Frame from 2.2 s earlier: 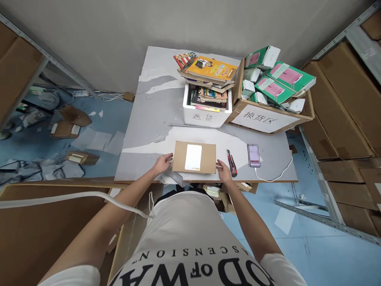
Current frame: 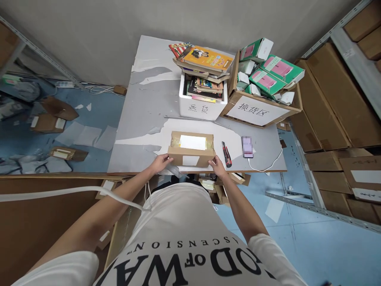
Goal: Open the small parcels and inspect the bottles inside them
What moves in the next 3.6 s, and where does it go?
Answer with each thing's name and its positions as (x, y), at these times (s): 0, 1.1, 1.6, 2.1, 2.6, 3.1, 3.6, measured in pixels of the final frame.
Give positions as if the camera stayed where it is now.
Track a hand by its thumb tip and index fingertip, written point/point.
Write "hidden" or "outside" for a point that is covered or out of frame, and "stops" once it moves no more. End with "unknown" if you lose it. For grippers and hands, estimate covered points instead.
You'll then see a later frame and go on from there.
red and black utility knife: (227, 155) (227, 155) (227, 155) (227, 155) (227, 153) (229, 136) (190, 142)
right hand: (209, 160)/(209, 157) (208, 169)/(208, 160) (211, 155)/(211, 155) (211, 145)/(210, 149) (227, 155)/(230, 152) (225, 144)/(226, 137) (193, 146)/(179, 142)

